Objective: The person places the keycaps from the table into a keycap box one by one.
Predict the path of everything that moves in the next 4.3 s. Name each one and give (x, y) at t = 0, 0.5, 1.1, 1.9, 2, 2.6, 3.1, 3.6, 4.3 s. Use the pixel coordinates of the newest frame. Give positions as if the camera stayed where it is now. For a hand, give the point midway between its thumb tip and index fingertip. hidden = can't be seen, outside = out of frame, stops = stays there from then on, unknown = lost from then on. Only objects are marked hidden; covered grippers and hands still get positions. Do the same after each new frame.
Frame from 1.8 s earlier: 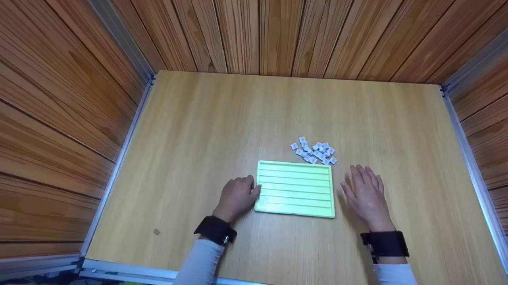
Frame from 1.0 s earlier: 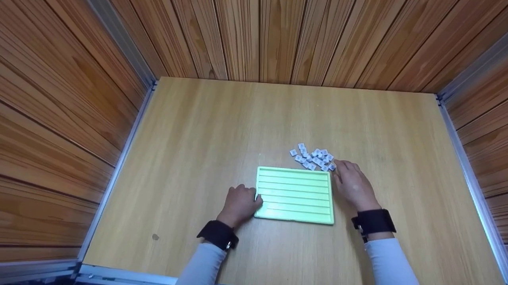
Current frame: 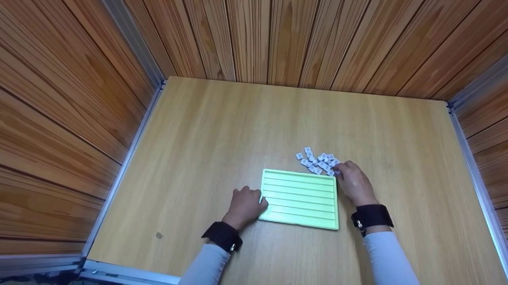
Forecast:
small white keycap: (337, 171) (340, 170) (329, 171) (303, 173) (301, 173) (278, 174) (268, 174) stops
right hand: (339, 173) (341, 171) (331, 172) (304, 175) (302, 174) (280, 175) (271, 175) stops

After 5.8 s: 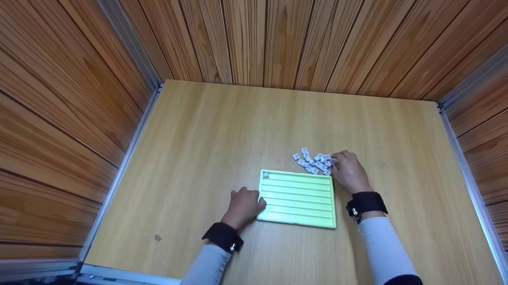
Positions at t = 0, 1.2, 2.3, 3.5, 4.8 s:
small white keycap: (333, 161) (334, 160) (318, 162) (275, 175) (271, 175)
right hand: (336, 162) (336, 161) (319, 164) (279, 176) (276, 175)

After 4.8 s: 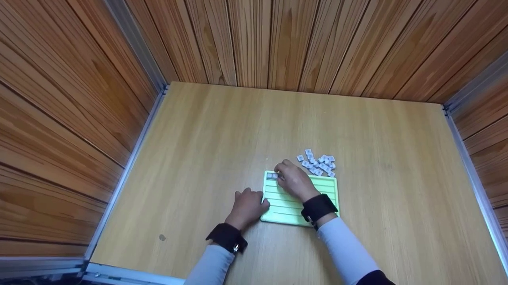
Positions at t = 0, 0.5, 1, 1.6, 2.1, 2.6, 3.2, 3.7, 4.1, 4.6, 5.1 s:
small white keycap: (333, 165) (333, 165) (333, 165) (333, 165) (333, 165) (333, 165) (333, 166) (326, 166) (319, 166) (309, 169) (291, 174)
right hand: (280, 176) (293, 172) (311, 167) (332, 168) (338, 167) (336, 167) (337, 168) (328, 168) (319, 169) (309, 171) (292, 175)

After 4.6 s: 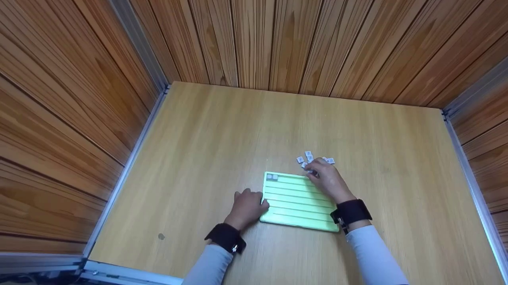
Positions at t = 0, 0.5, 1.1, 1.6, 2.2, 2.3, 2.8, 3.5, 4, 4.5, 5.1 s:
small white keycap: (309, 171) (291, 176) (280, 178) stops
right hand: (309, 172) (292, 177) (284, 179) (283, 179) (284, 179) (285, 178) (296, 174) (313, 169) (329, 164) (335, 161) (333, 162)

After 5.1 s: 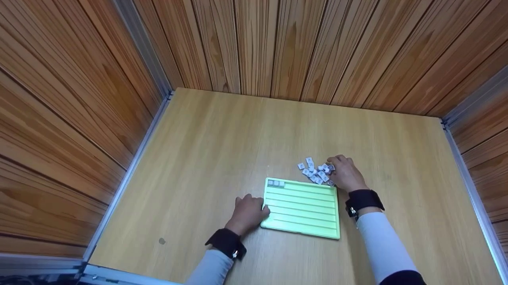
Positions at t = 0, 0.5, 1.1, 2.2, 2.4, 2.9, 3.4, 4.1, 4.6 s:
small white keycap: (332, 167) (331, 168) (334, 167) (339, 169) (337, 169) (330, 171) (313, 178) (293, 183) (287, 184)
right hand: (334, 169) (333, 170) (335, 170) (341, 169) (338, 170) (331, 174) (315, 178) (294, 184) (290, 185)

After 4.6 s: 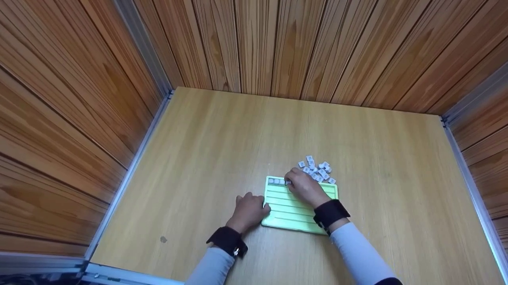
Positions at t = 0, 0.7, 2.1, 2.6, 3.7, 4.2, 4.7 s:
right hand: (291, 183) (289, 184) (300, 183) (293, 184) (321, 175) (332, 176) (332, 171)

